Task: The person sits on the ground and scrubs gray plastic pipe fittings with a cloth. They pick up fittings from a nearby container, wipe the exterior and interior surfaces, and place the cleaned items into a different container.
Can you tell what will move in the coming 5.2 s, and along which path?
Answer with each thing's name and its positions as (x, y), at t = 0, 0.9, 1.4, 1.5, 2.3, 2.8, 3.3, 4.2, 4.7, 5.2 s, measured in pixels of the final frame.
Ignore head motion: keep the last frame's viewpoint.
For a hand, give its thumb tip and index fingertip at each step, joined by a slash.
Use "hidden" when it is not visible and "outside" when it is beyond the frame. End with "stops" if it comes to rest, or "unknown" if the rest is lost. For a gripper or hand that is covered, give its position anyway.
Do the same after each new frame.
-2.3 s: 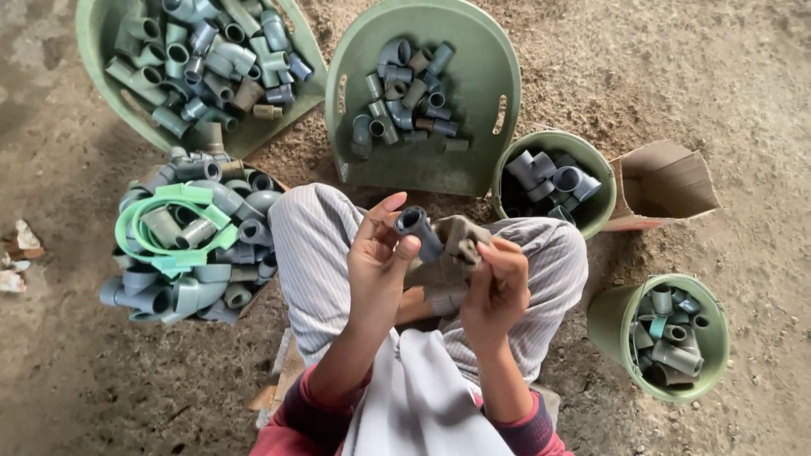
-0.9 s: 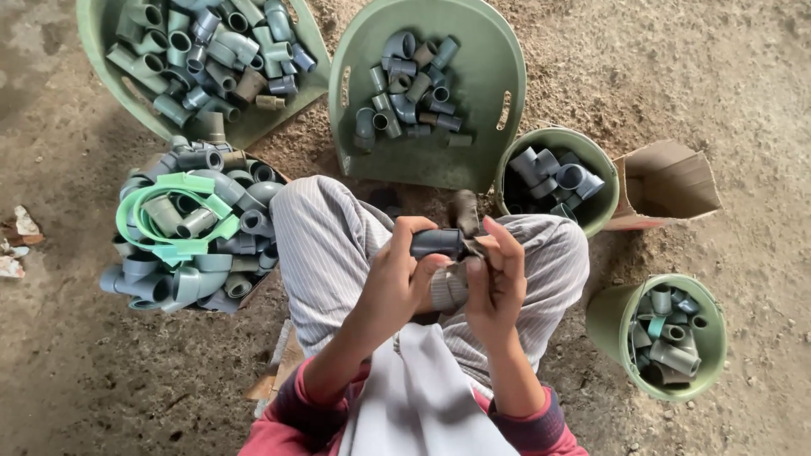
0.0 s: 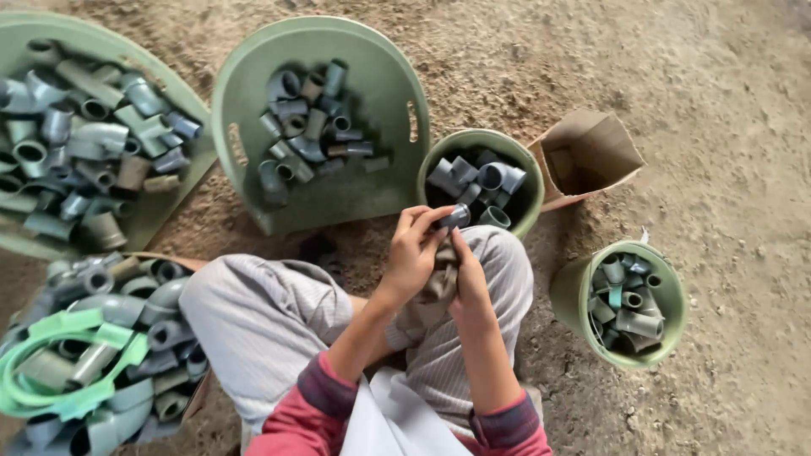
gray-brown cloth: (440, 272) (329, 187) (358, 166) (366, 169) (377, 272) (381, 303) (390, 275) (357, 292) (323, 308) (306, 327)
gray-green tee pipe fitting: (290, 162) (290, 162) (296, 174) (298, 167) (345, 308) (333, 306) (356, 295) (350, 324) (340, 296) hidden
left hand: (442, 229)/(449, 208) (285, 175)/(290, 168) (303, 187)/(283, 174) (308, 181)/(283, 170) (332, 331)/(346, 270) (367, 327)/(332, 299) (346, 325)/(297, 270) (341, 310)/(303, 237) (275, 321)/(293, 278) (287, 328)/(296, 292)
right hand: (455, 229)/(437, 228) (343, 147)/(347, 144) (382, 138)/(366, 137) (401, 143)/(380, 138) (390, 280)/(377, 285) (393, 318)/(391, 295) (402, 292)/(423, 275) (399, 307)/(403, 300) (345, 351)/(332, 345) (338, 379)/(315, 381)

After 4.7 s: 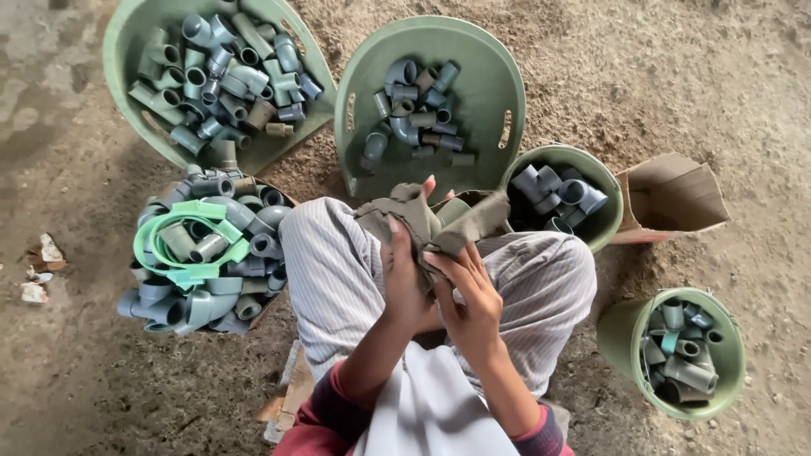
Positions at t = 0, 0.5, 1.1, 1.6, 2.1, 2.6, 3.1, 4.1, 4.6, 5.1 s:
gray-brown cloth: (431, 223) (421, 228) (410, 229) (400, 247) (393, 243) (424, 249) (447, 262) (424, 277) (421, 278) (428, 260)
gray-green tee pipe fitting: (446, 218) hidden hidden (419, 240) (426, 250) (444, 255) (427, 267) (419, 258) (408, 250) (423, 255)
left hand: (394, 218)/(414, 190) (410, 220)/(417, 199) (387, 226)/(408, 208) (372, 222)/(398, 212) (383, 221)/(401, 186) (415, 260)/(402, 207) (387, 258)/(390, 198) (379, 231)/(398, 198) (372, 221)/(388, 204) (394, 256)/(404, 214)
right hand: (434, 269)/(429, 257) (434, 281)/(416, 277) (428, 281)/(411, 279) (455, 283)/(434, 283) (458, 289)/(442, 284) (481, 266)/(475, 234) (478, 302)/(461, 304) (456, 282)/(444, 252) (445, 297)/(445, 265) (443, 266)/(430, 255)

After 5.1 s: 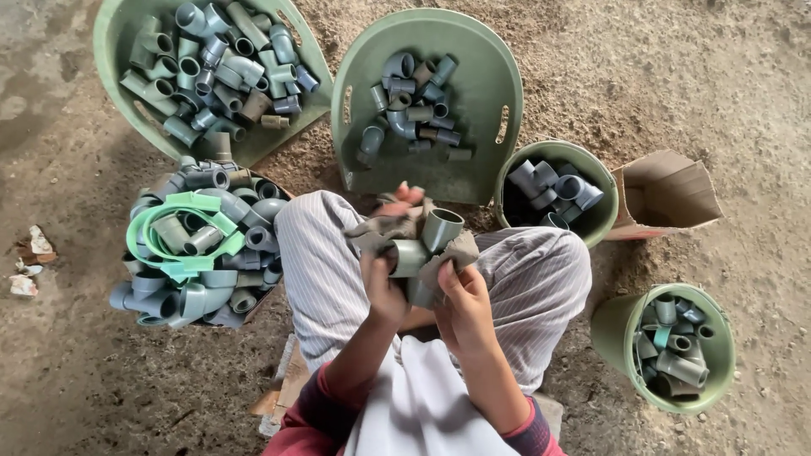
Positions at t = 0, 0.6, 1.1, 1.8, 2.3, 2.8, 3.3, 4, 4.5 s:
gray-brown cloth: (428, 256) (464, 250) (439, 242) (436, 267) (437, 271) (432, 269) (438, 261) (464, 281) (455, 269)
gray-green tee pipe fitting: (423, 251) (423, 241) (402, 244) (384, 237) (390, 240) (385, 243) (399, 264) (406, 281) (424, 280)
left hand: (395, 251)/(405, 210) (431, 259)/(422, 214) (391, 264)/(401, 227) (369, 227)/(378, 198) (370, 238)/(396, 201) (361, 250)/(405, 216) (383, 258)/(407, 207) (396, 295)/(409, 233) (392, 228)/(412, 224)
right hand: (443, 263)/(430, 252) (461, 265)/(457, 272) (419, 265)/(427, 249) (444, 284)/(432, 309) (445, 278)/(436, 298) (433, 291)/(412, 325) (448, 280)/(410, 253) (494, 241)/(481, 241) (446, 285)/(452, 264)

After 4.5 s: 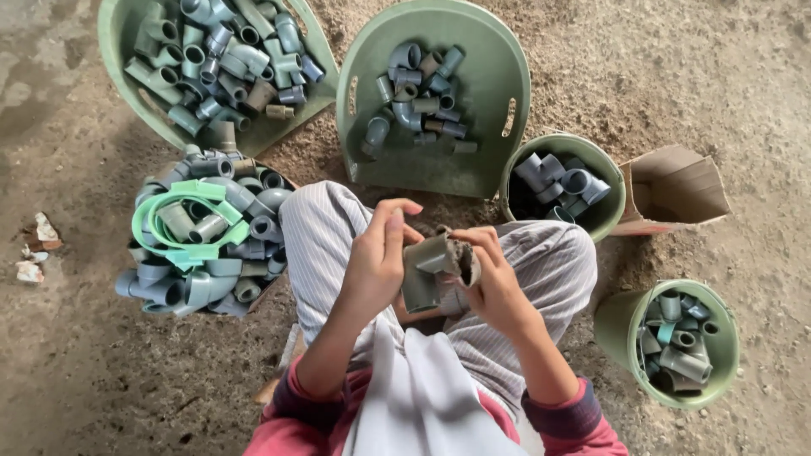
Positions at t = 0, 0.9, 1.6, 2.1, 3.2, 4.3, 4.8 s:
gray-brown cloth: (457, 258) (489, 242) (481, 238) (498, 241) (466, 255) (437, 261) (438, 241)
gray-green tee pipe fitting: (426, 269) (437, 227) (438, 223) (432, 255) (417, 229) (388, 239) (431, 259)
left hand: (395, 216)/(415, 212) (425, 210)/(412, 216) (440, 234)/(426, 205) (454, 277)/(448, 225) (403, 216)/(398, 210) (396, 241)/(403, 228) (409, 273)/(432, 232)
right hand: (449, 274)/(454, 253) (476, 243)/(469, 238) (475, 241)/(471, 253) (458, 299)/(453, 262) (465, 247)/(459, 241) (431, 296)/(426, 251) (440, 261)/(443, 264)

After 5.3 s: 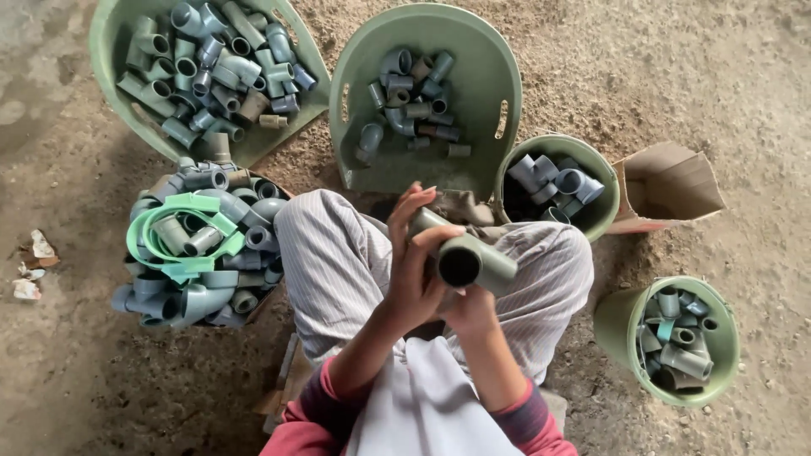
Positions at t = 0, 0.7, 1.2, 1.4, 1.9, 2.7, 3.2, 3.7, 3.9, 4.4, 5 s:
gray-brown cloth: (464, 213) (501, 237) (472, 198) (435, 163) (387, 151) (440, 226) (452, 234) (456, 233) (459, 244) (461, 245) (441, 217)
gray-green tee pipe fitting: (461, 253) (535, 197) (521, 187) stops
blue-gray elbow pipe fitting: (369, 141) (369, 141) (369, 141) (369, 141) (371, 125) (413, 179) (421, 210) (414, 224) (418, 232) (412, 228) (375, 194)
left hand: (470, 270)/(459, 230) (528, 198)/(527, 184) (455, 202)/(441, 215) (391, 175)/(394, 169) (372, 140)/(373, 141) (384, 176)/(378, 159) (407, 217)/(399, 180) (401, 221)/(402, 189) (409, 222)/(404, 204) (435, 237)/(419, 194) (369, 171)/(345, 154)
right hand: (493, 244)/(486, 233) (540, 218)/(516, 202) (486, 189)/(482, 193) (448, 146)/(471, 143) (388, 156)/(395, 139) (436, 244)/(450, 219) (466, 236)/(453, 227) (463, 255)/(446, 222) (446, 248)/(448, 232) (440, 255)/(458, 247) (442, 223)/(447, 218)

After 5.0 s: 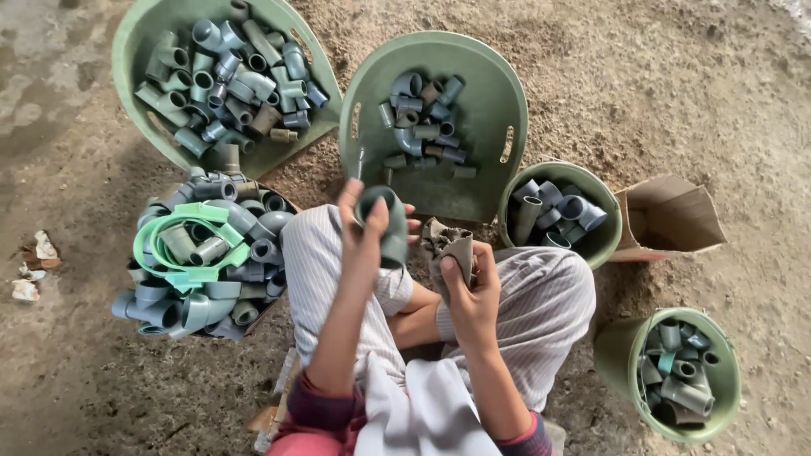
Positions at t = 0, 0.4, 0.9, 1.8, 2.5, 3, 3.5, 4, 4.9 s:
gray-brown cloth: (449, 251) (411, 234) (424, 244) (451, 279) (444, 276) (440, 254) (455, 237) (428, 310) (418, 252)
blue-gray elbow pipe fitting: (384, 224) (366, 218) (391, 247) (417, 268) (411, 278) (425, 286) (433, 282) (415, 271) (370, 256)
left hand: (380, 203)/(356, 183) (363, 203)/(377, 187) (389, 219)/(408, 210) (404, 259)/(423, 230) (415, 269)/(421, 244) (403, 263)/(409, 284) (396, 269)/(419, 264) (403, 260)/(419, 243) (328, 241)/(353, 202)
right hand: (449, 257)/(455, 252) (400, 249)/(409, 237) (415, 250)/(418, 246) (444, 288)/(448, 278) (436, 285)/(440, 262) (432, 266)/(446, 258) (468, 258)/(467, 238) (426, 322)/(426, 296) (394, 261)/(415, 250)

